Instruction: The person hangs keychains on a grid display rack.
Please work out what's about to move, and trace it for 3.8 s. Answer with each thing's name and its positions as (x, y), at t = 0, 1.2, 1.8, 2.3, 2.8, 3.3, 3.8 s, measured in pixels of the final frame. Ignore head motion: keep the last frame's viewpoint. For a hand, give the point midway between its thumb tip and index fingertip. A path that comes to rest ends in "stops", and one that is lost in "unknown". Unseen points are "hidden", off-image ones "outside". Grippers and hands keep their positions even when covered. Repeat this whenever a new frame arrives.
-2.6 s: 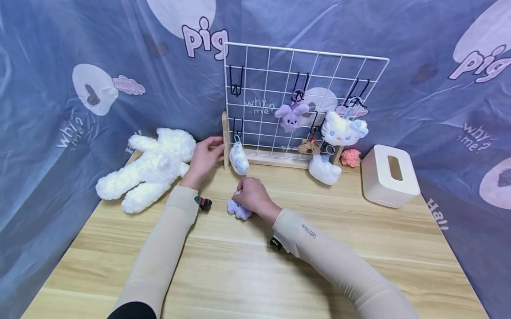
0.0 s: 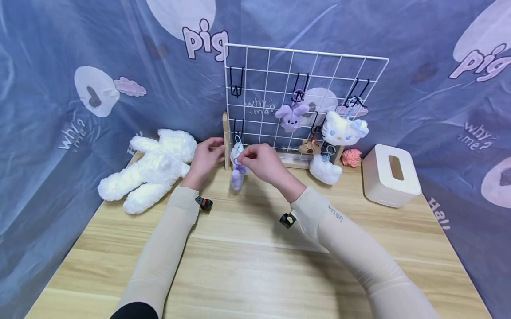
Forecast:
purple plush bunny keychain: (237, 176) (238, 145) (237, 126) (234, 119) (235, 118) (236, 117) (236, 112)
right hand: (243, 159) (242, 125) (240, 101) (239, 91) (239, 90) (240, 91) (244, 88)

